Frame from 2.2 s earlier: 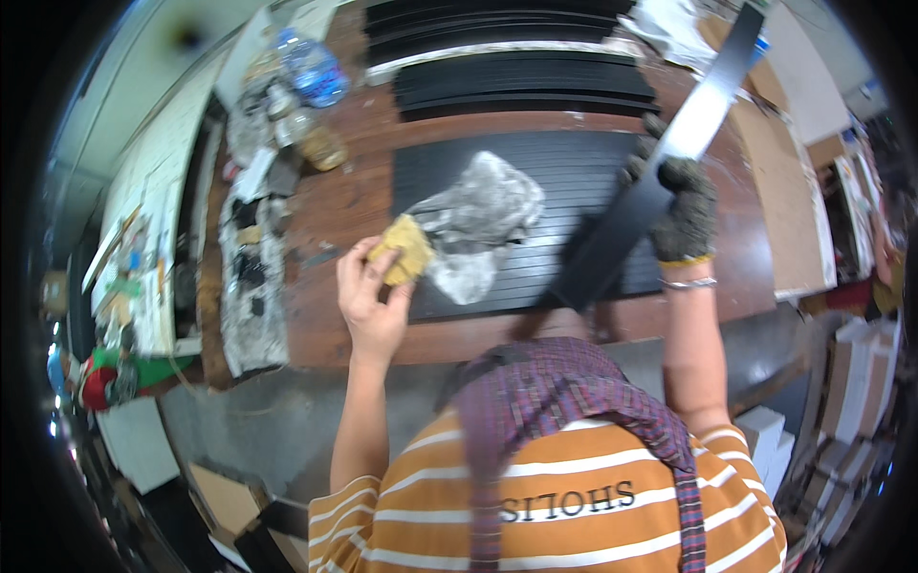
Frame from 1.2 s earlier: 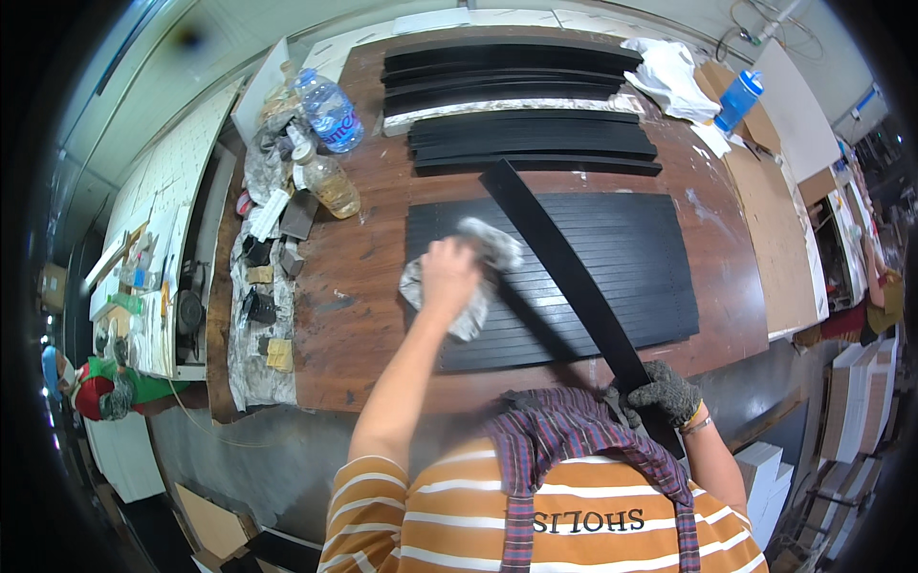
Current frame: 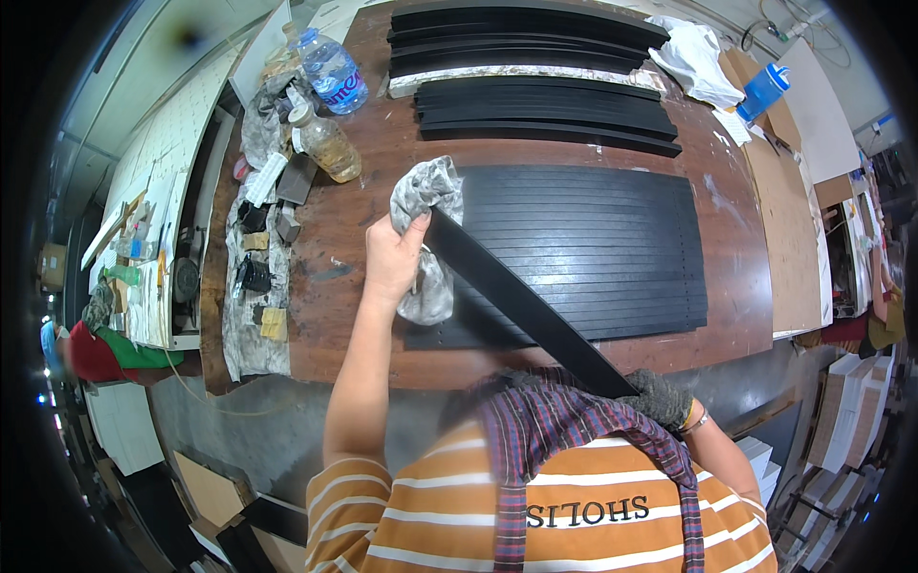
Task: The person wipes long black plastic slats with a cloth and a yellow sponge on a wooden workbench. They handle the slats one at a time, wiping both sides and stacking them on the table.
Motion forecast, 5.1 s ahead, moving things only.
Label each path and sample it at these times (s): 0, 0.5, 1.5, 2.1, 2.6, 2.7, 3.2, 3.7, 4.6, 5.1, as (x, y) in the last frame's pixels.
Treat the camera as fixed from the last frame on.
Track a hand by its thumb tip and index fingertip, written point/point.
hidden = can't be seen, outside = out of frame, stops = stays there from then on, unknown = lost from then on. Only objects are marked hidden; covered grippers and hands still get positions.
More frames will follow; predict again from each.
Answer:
stained grey-white cloth: (427, 236) (381, 229) (449, 271) (448, 270) (432, 247) (501, 209) (376, 170) (376, 153) (501, 220) (688, 290)
long black plastic slat: (542, 318) (549, 304) (546, 145) hidden hidden hidden hidden hidden hidden hidden
long black plastic slat: hidden hidden (544, 181) (547, 175) (584, 174) (585, 204) (600, 302) (587, 291) (763, 295) (722, 305)
left hand: (429, 214)/(429, 210) (379, 228)/(379, 204) (448, 290)/(435, 255) (442, 285)/(432, 252) (447, 259)/(420, 221) (501, 257)/(484, 205) (390, 180)/(383, 151) (396, 162)/(393, 143) (491, 236)/(499, 206) (645, 302)/(704, 254)
right hand: (610, 407)/(607, 392) (623, 387)/(621, 369) (610, 144)/(612, 137) (600, 166)/(604, 165) (619, 200)/(631, 178) (619, 243)/(633, 217) (651, 372)/(666, 341) (632, 387)/(660, 357) (849, 308)/(832, 293) (822, 298)/(802, 272)

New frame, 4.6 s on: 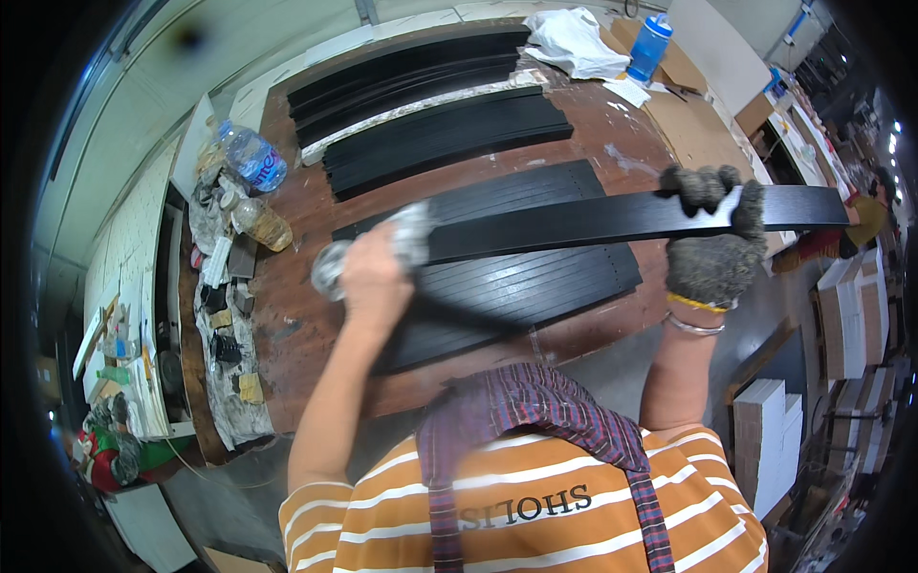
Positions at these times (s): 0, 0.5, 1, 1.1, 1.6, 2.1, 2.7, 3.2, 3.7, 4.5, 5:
stained grey-white cloth: (394, 244) (557, 243) (382, 291) (421, 296) (456, 266) (426, 286) (372, 263) stops
yellow sponge: (250, 388) (250, 388) (250, 388) (250, 388) (250, 388) (250, 388) (250, 388) (245, 386) (358, 301) (387, 290) (445, 302)
long black plastic slat: (631, 216) (607, 246) (617, 244) (604, 241) (617, 224) (611, 232) (596, 235) (567, 228) (573, 241) (645, 198) (609, 205)
left hand: (394, 260)/(392, 232) (540, 273)/(568, 206) (363, 278)/(380, 273) (401, 281)/(415, 269) (494, 276)/(488, 256) (440, 297)/(441, 265) (352, 310)/(318, 292) (260, 390)/(240, 387) (385, 341)/(372, 298) (390, 324)/(372, 288) (429, 336)/(427, 291)
right hand: (756, 191)/(728, 185) (727, 198)/(693, 184) (784, 231)/(764, 210) (768, 214)/(747, 196) (688, 194)/(663, 191) (686, 192)/(660, 189) (659, 184)/(646, 195) (623, 165)/(607, 174) (642, 181)/(618, 180) (710, 132)/(681, 123) (675, 171)/(649, 136)

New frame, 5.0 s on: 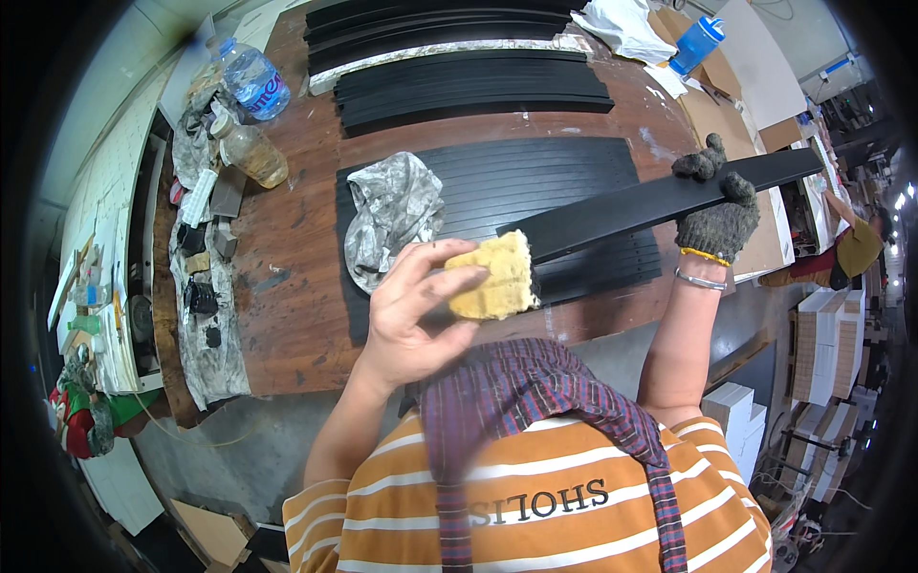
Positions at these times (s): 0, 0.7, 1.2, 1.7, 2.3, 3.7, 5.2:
stained grey-white cloth: (393, 213) (393, 213) (394, 218) (632, 205) (589, 223) (389, 222) (392, 226)
yellow sponge: (492, 278) (235, 306) (227, 340) stops
long black plastic slat: (667, 199) (660, 212) (647, 198) (691, 183) (555, 212) (478, 127) hidden
left hand: (458, 311)/(467, 259) (246, 320)/(225, 309) (398, 247)/(374, 201) (613, 257)/(644, 191) (556, 258)/(604, 234) (417, 280)/(414, 243) (412, 273)/(410, 237)
right hand: (733, 182)/(711, 139) (710, 185)/(680, 139) (702, 153)/(660, 126) (721, 169)/(675, 139) (561, 258)/(553, 193) (490, 130)/(482, 117) (503, 142)/(511, 146)

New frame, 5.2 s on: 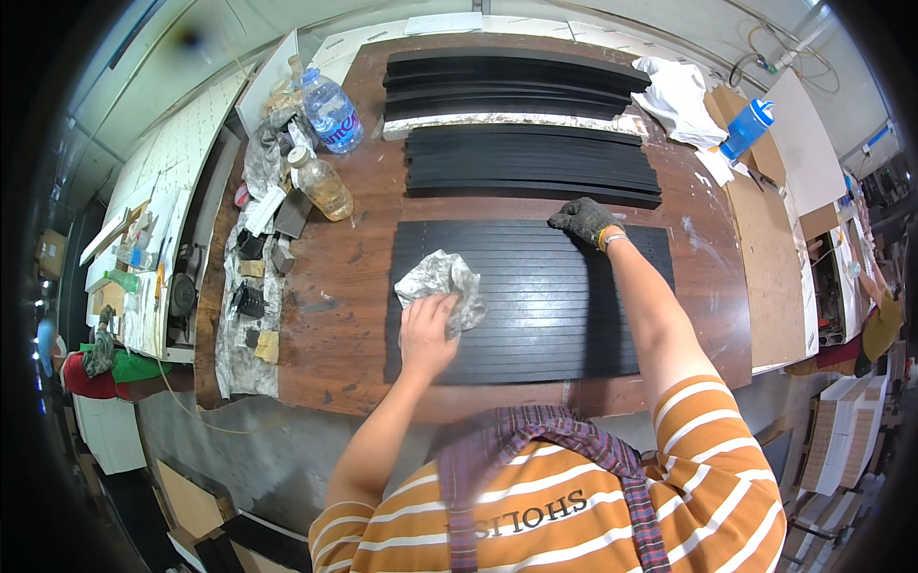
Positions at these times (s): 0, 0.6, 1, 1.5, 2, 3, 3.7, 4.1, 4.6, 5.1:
stained grey-white cloth: (442, 286) (440, 289) (536, 269) (555, 302) (451, 258) (440, 252) (490, 341) (526, 333) (515, 338) (561, 292)
long black plastic slat: (534, 226) (535, 214) (531, 251) (547, 312) (571, 299) (713, 333) (696, 339) (696, 294) (690, 294) (539, 341)
left hand: (451, 328)/(456, 297) (450, 328)/(453, 298) (541, 281)/(561, 259) (531, 317)/(560, 286) (465, 242)/(452, 221) (472, 265)/(453, 223) (477, 374)/(483, 315) (508, 360)/(504, 316) (505, 345)/(503, 312) (531, 303)/(544, 267)
right hand: (554, 219)/(561, 222) (549, 209)/(562, 209) (569, 278)/(570, 247) (583, 349)/(590, 320) (583, 375)/(610, 347) (829, 354)/(808, 332) (797, 326)/(774, 303) (711, 273)/(682, 268) (717, 262)/(684, 257) (569, 382)/(555, 371)

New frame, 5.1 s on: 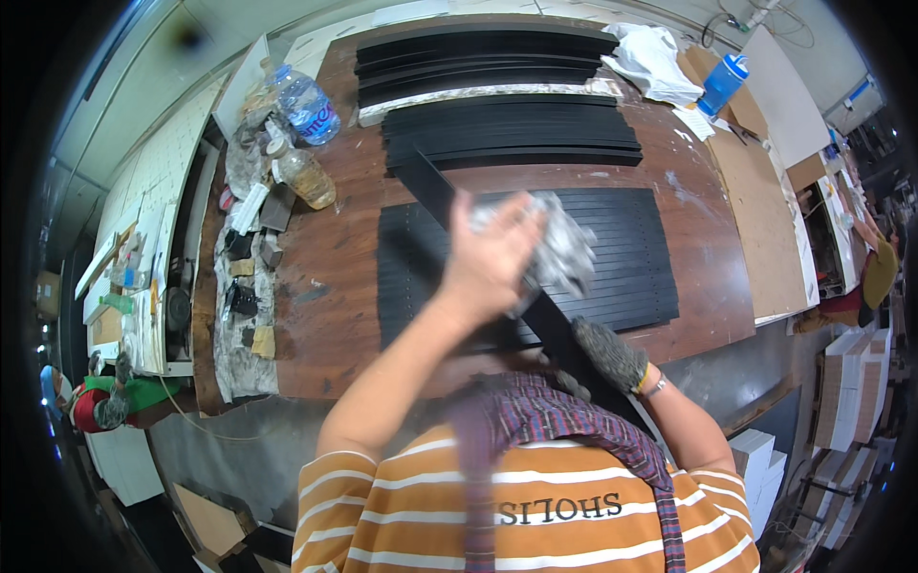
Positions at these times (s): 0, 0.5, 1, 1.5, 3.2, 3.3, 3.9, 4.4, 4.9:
stained grey-white cloth: (548, 246) (477, 243) (345, 235) (399, 293) (456, 162) (487, 157) (533, 184) (340, 231) (360, 263)
long black plastic slat: (534, 304) (531, 327) (517, 294) (510, 179) hidden hidden hidden hidden hidden
long black plastic slat: hidden hidden hidden (509, 193) (610, 306) (614, 320) (653, 347) (631, 279) (612, 270)
left hand: (519, 261)/(528, 222) (485, 297)/(481, 259) (336, 236)/(339, 237) (446, 323)/(418, 299) (437, 187)/(435, 162) (467, 182)/(466, 157) (510, 201)/(538, 191) (320, 243)/(330, 229) (349, 283)/(352, 262)
right hand: (568, 341)/(553, 333) (561, 354)/(539, 358) (574, 348)/(560, 346) (560, 222)/(566, 190) (664, 295)/(675, 293) (670, 307)/(681, 308) (687, 393)/(686, 402) (679, 339)/(676, 330) (660, 334)/(658, 327)

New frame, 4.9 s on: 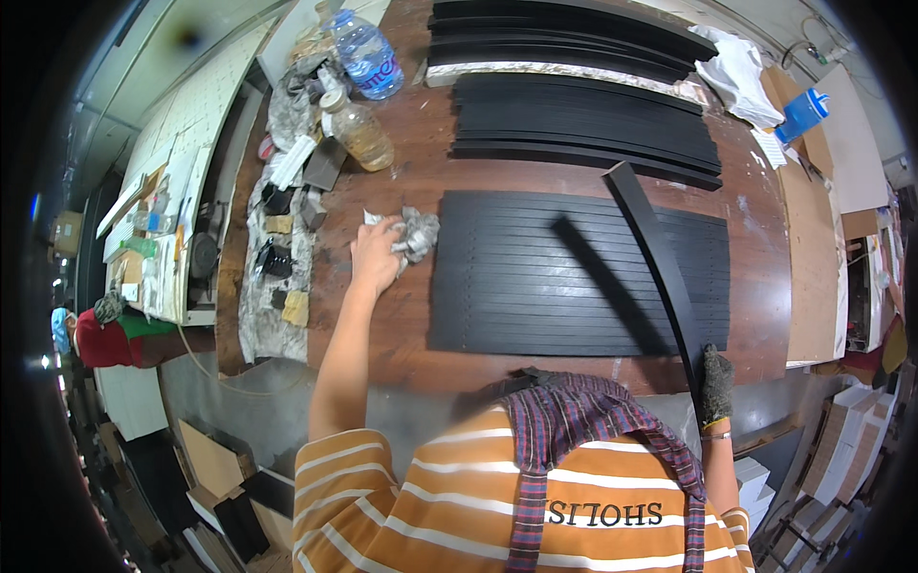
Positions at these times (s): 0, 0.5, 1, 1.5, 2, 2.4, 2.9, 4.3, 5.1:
stained grey-white cloth: (412, 233) (345, 254) (383, 264) (499, 248) (579, 273) (561, 233) (734, 241) (608, 276) (559, 304)
long black plastic slat: (671, 286) (657, 277) (621, 292) (589, 348) (605, 330) (629, 260) (745, 307) (779, 268) (609, 188)
left hand: (397, 254)/(402, 232) (345, 270)/(333, 257) (376, 264)/(378, 254) (473, 255)/(488, 233) (534, 284)/(573, 256) (567, 280)/(558, 240) (666, 295)/(664, 266) (578, 321)/(573, 301) (536, 325)/(529, 306)
right hand: (701, 359)/(700, 352) (696, 357)/(693, 344) (650, 381)/(667, 366) (619, 396)/(636, 372) (626, 388)/(644, 367) (635, 355)/(661, 335) (815, 260)/(802, 238) (756, 237)/(746, 234) (636, 204)/(639, 184)

